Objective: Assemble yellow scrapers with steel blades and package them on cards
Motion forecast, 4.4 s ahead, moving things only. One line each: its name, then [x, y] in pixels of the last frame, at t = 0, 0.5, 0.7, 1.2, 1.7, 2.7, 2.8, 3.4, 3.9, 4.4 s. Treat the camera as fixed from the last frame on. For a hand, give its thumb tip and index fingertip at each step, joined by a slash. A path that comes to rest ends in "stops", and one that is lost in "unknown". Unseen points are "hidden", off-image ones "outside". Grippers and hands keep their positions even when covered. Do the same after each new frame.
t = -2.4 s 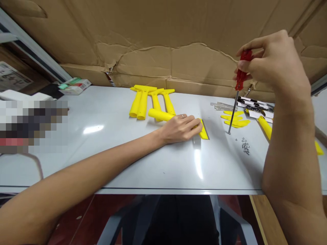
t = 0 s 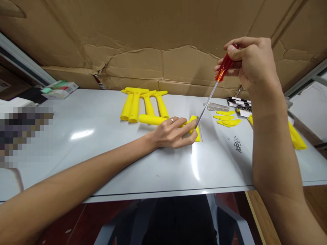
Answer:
red-handled screwdriver: [217, 82] [251, 88] [247, 92] [237, 97] [235, 96] [232, 77] [228, 79] [218, 84] [223, 81] [231, 76]
yellow scraper with steel blade: [173, 124] [170, 122] [171, 123] [174, 126] [174, 128] [180, 138] [180, 138] [181, 138] [182, 140] [173, 137]
small steel screw: [228, 138] [228, 138] [228, 138] [228, 138] [225, 136] [201, 124] [198, 125] [195, 128] [196, 127] hidden
left hand: [190, 130]/[192, 134] [192, 128]/[189, 133] [192, 129]/[190, 134] [189, 130]/[193, 133] [189, 129]/[194, 131] [194, 131]/[194, 132] [194, 132]/[194, 132] [202, 136]/[196, 134] [199, 133]/[196, 134] [194, 128]/[192, 130]
right hand: [228, 52]/[224, 51] [257, 56]/[254, 52] [251, 65]/[248, 62] [238, 73]/[234, 73] [238, 70]/[235, 69] [248, 45]/[244, 42] [243, 48]/[239, 45] [230, 55]/[227, 54] [238, 47]/[235, 47] [252, 41]/[248, 39]

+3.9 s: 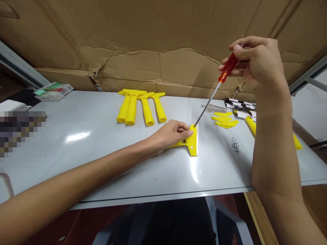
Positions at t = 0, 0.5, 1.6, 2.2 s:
red-handled screwdriver: [220, 83] [227, 78] [223, 74] [221, 76]
yellow scraper with steel blade: [180, 142] [170, 139] [162, 128] [162, 127]
small steel screw: [192, 147] [189, 143] [190, 137] [190, 136]
small steel screw: [193, 129] hidden [187, 125] [187, 124]
left hand: [196, 134]/[193, 136] [192, 130]/[190, 132] [180, 138]/[187, 141] [181, 137]/[188, 140]
right hand: [234, 50]/[231, 50] [247, 45]/[243, 42] [245, 14]/[236, 20] [242, 18]/[233, 23]

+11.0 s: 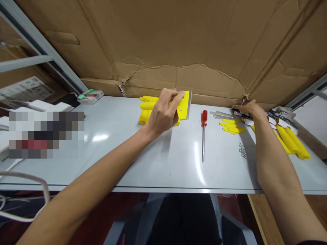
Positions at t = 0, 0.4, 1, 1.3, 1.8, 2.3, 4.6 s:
yellow scraper with steel blade: [170, 106] [159, 90] [171, 100] [188, 114] [197, 115] [209, 132] [259, 134]
black and white packaging card: [241, 111] [243, 85] [193, 125] [195, 124] [203, 122] [204, 127] [244, 117]
left hand: [180, 105]/[188, 92] [174, 90]/[169, 83] [177, 89]/[176, 99] [199, 108]/[190, 112] [189, 96]/[185, 110] [207, 123]/[203, 127] [190, 120]/[192, 121]
right hand: [231, 106]/[249, 103] [243, 88]/[247, 75] [190, 136]/[197, 118] [189, 138]/[203, 102] [201, 125]/[210, 105] [203, 124]/[215, 103] [237, 113]/[243, 109]

